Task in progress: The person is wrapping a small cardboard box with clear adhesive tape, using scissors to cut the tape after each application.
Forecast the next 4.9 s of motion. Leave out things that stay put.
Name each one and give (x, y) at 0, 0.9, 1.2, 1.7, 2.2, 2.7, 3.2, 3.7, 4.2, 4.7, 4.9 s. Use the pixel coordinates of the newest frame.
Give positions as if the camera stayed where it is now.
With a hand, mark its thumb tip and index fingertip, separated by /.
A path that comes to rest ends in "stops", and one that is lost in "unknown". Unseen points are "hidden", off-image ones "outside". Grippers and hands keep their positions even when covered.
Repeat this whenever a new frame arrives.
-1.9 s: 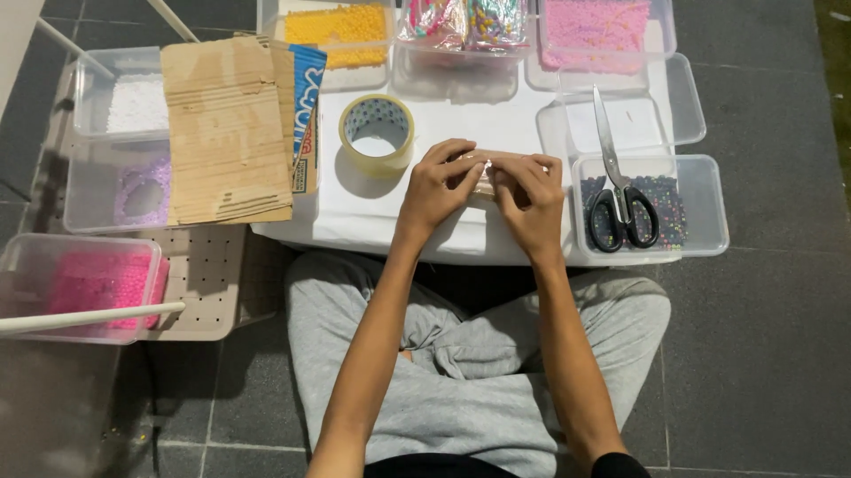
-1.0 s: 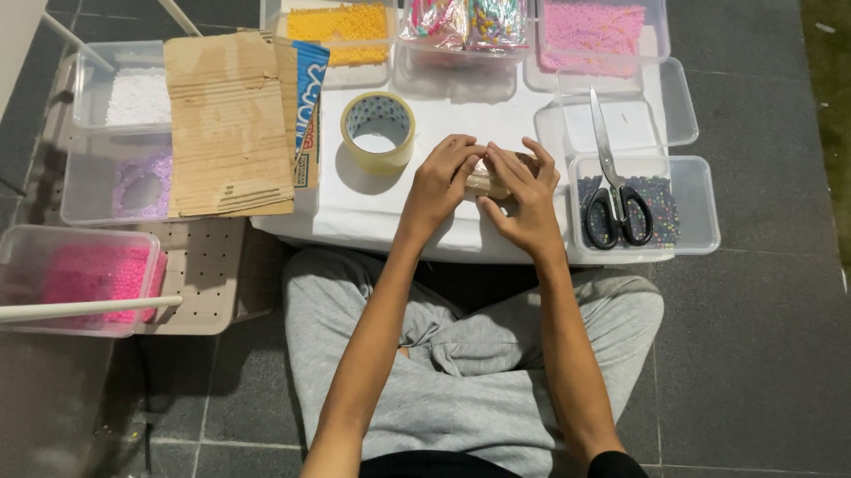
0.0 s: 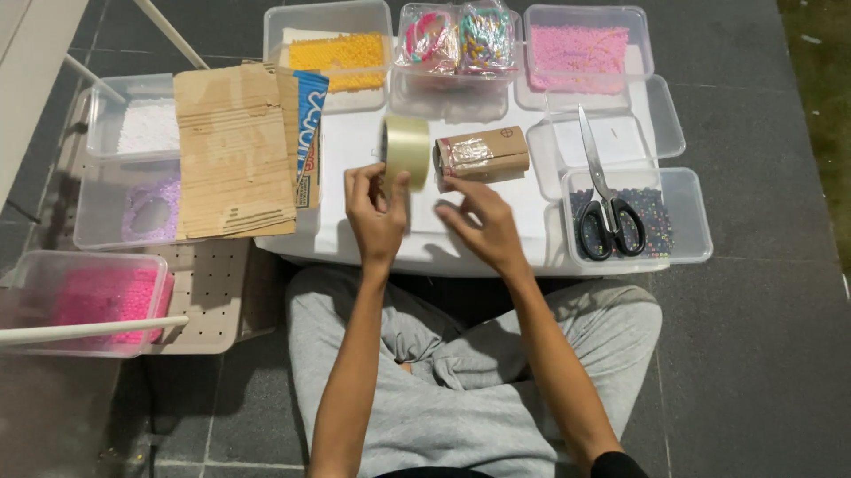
roll of clear tape: (406, 151) (426, 166) (433, 158) (431, 152) (432, 150) (437, 150) (434, 152) (436, 155) (433, 156) (435, 157) (438, 167)
left hand: (405, 172)/(390, 169) (429, 157)/(416, 160) (438, 165)/(430, 153) (432, 159)/(428, 157) (431, 148)/(433, 174) (432, 164)/(446, 108) (443, 158)/(434, 164) (433, 154)/(440, 152) (441, 149)/(440, 143) (440, 148)/(437, 145) (448, 149)/(445, 135)
right hand: (434, 211)/(442, 179) (424, 206)/(435, 205) (433, 187)/(434, 184) (434, 188)/(434, 185) (438, 184)/(437, 166) (443, 180)/(440, 163) (436, 186)/(444, 155) (439, 180)/(436, 173) (437, 180)/(439, 196) (436, 179)/(435, 193) (431, 204)/(443, 178)

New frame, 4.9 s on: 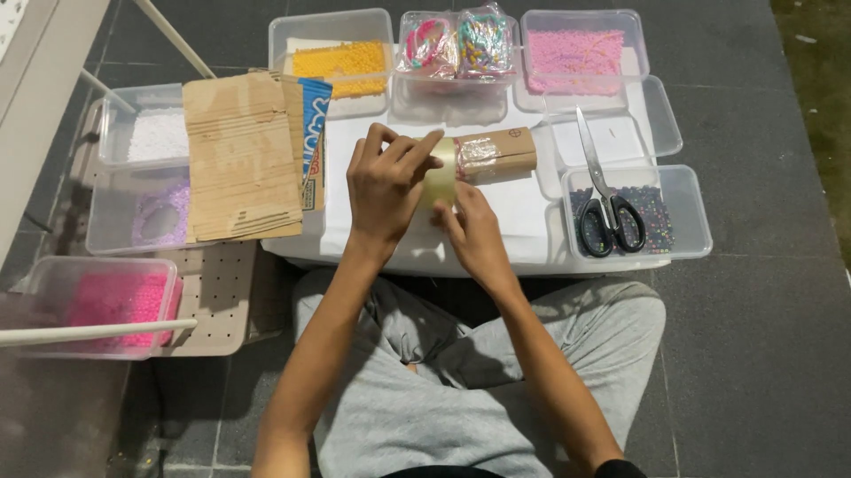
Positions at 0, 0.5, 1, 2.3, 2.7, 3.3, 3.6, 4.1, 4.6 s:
roll of clear tape: (436, 171) (434, 166) (431, 171) (431, 171) (437, 164) (382, 146) (373, 153) stops
black-handled scissors: (604, 193) (602, 192) (623, 170) (513, 161) (522, 163) (607, 184) (608, 187) (607, 197) (596, 192)
left hand: (445, 154)/(442, 140) (437, 154)/(443, 148) (440, 149)/(442, 146) (443, 136)/(441, 136) (465, 184)/(385, 120) (405, 179)/(433, 129) (463, 172)/(451, 141) (480, 187)/(478, 173) (486, 187)/(479, 167)
right hand: (430, 208)/(443, 183) (589, 238)/(621, 210) (586, 246)/(618, 158) (540, 185)/(524, 153) (540, 195)/(533, 148) (596, 219)/(623, 183) (595, 222)/(625, 190) (592, 226)/(626, 201) (487, 182)/(494, 167)

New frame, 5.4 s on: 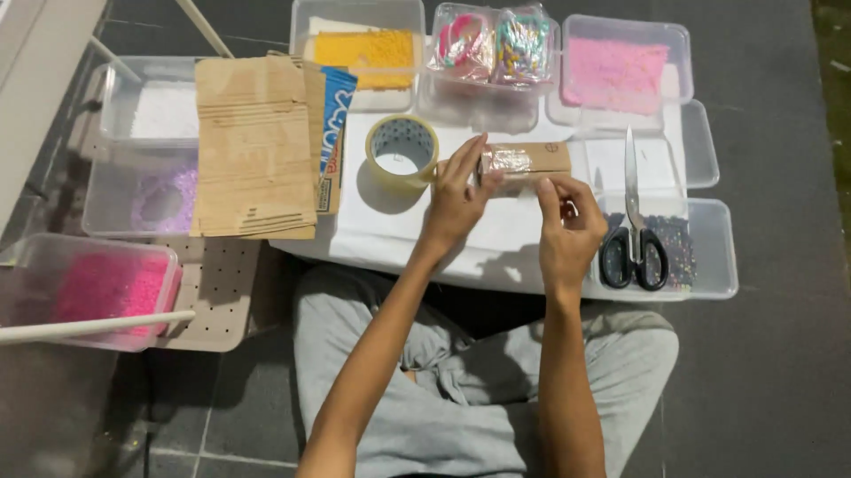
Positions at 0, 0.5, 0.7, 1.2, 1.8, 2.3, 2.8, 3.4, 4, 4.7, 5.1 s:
small brown cardboard box: (524, 163) (531, 165) (534, 173) (513, 177) (522, 177) (517, 167) (514, 162) (514, 164) (512, 171) (504, 167) (503, 167)
left hand: (504, 172)/(488, 134) (502, 186)/(485, 124) (492, 195)/(500, 156) (465, 204)/(491, 168) (501, 185)/(498, 164) (493, 169)/(489, 147) (491, 166)/(489, 146) (490, 171)/(489, 152) (486, 173)/(492, 154) (471, 176)/(495, 154) (476, 175)/(493, 161)
right hand: (540, 180)/(545, 179) (542, 191)/(544, 187) (538, 195)/(543, 189) (532, 176)/(536, 177) (533, 173)/(533, 173) (520, 161)/(521, 160) (517, 150)/(522, 146) (503, 157)/(558, 119) (504, 184)/(494, 158) (482, 193)/(487, 162) (487, 191)/(488, 161)

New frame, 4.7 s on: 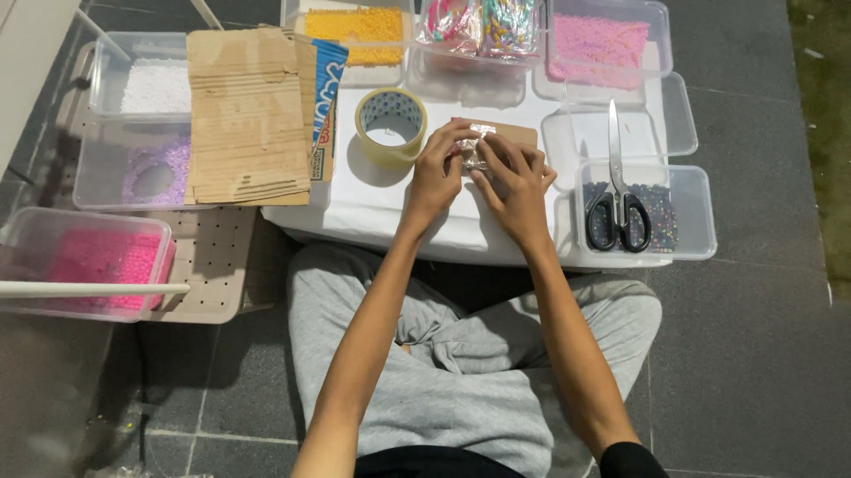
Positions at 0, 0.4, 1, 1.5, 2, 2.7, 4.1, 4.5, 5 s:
roll of clear tape: (390, 126) (390, 126) (421, 118) (438, 130) stops
left hand: (459, 155)/(483, 132) (464, 154)/(481, 139) (423, 126)/(415, 118) (439, 143)/(442, 119) (436, 120)/(430, 124) (452, 125)/(441, 117) (461, 139)/(440, 128) (452, 124)/(438, 141) (448, 145)/(440, 151)
right hand: (470, 172)/(475, 141) (475, 171)/(476, 141) (459, 176)/(466, 146) (441, 175)/(440, 165) (444, 183)/(441, 167) (449, 156)/(442, 145) (448, 161)/(448, 157) (454, 164)/(449, 152) (459, 166)/(455, 138)

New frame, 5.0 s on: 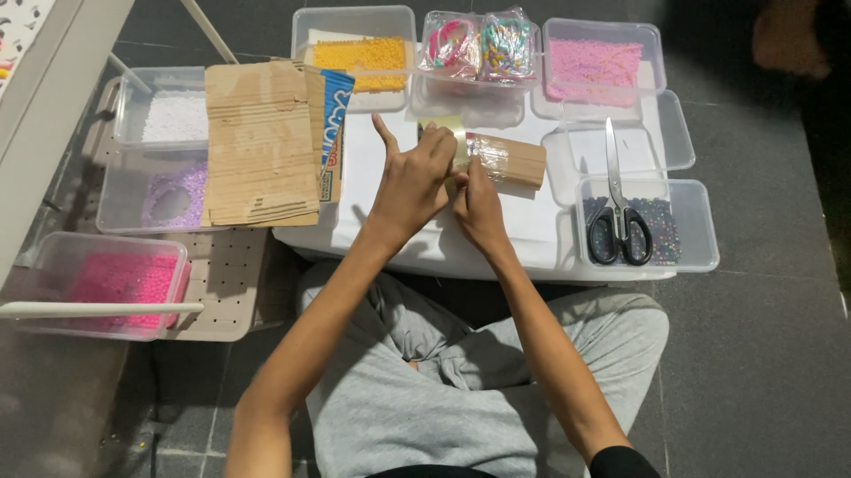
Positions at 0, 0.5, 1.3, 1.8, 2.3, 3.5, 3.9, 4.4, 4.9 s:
roll of clear tape: (443, 147) (448, 148) (446, 155) (447, 164) (440, 170) (439, 177) (439, 173) (440, 157) (383, 137)
black-handled scissors: (616, 199) (616, 199) (613, 194) (619, 202) (621, 207) (518, 160) (513, 156) (519, 155) (624, 167)
left hand: (453, 163)/(445, 168) (458, 148)/(452, 154) (452, 135)/(441, 142) (447, 136)/(440, 141) (441, 142)/(440, 136) (449, 149)/(447, 143) (448, 136)/(445, 140) (468, 165)/(413, 98) (397, 169)/(438, 125)
right hand: (464, 183)/(460, 156) (464, 173)/(460, 178) (581, 215)/(603, 203) (599, 241)/(630, 214) (626, 249)/(651, 202) (547, 205)/(534, 144) (519, 205)/(527, 144) (544, 182)/(536, 142) (616, 205)/(644, 169)

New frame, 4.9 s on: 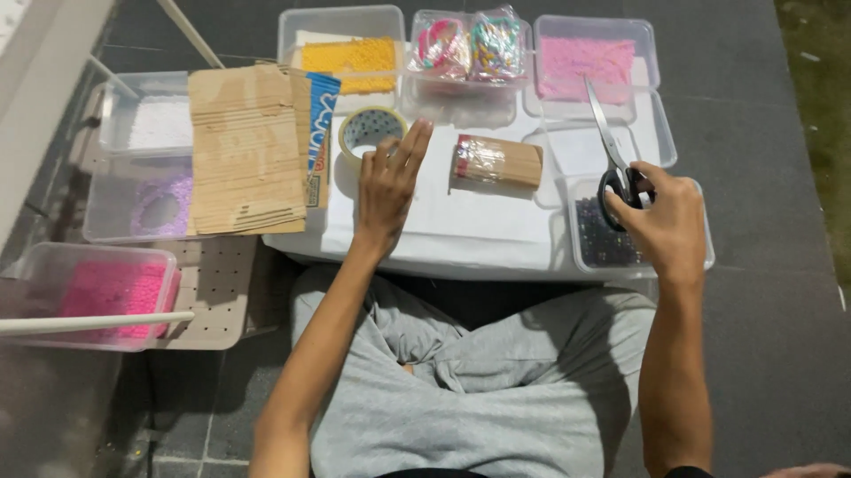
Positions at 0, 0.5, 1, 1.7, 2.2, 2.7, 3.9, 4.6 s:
black-handled scissors: (617, 162) (615, 188) stops
left hand: (389, 168)/(428, 123) (467, 176)/(470, 156) (477, 189)/(479, 168) (474, 170)/(464, 132) (484, 172)/(483, 154) (485, 171)/(471, 137) (460, 167)/(473, 149) (467, 169)/(475, 152)
right hand: (610, 200)/(637, 164) (608, 228)/(633, 199) (506, 189)/(518, 163) (512, 138)/(514, 136) (500, 157)/(503, 152) (507, 151)/(506, 150) (492, 170)/(494, 169) (488, 178)/(491, 179)

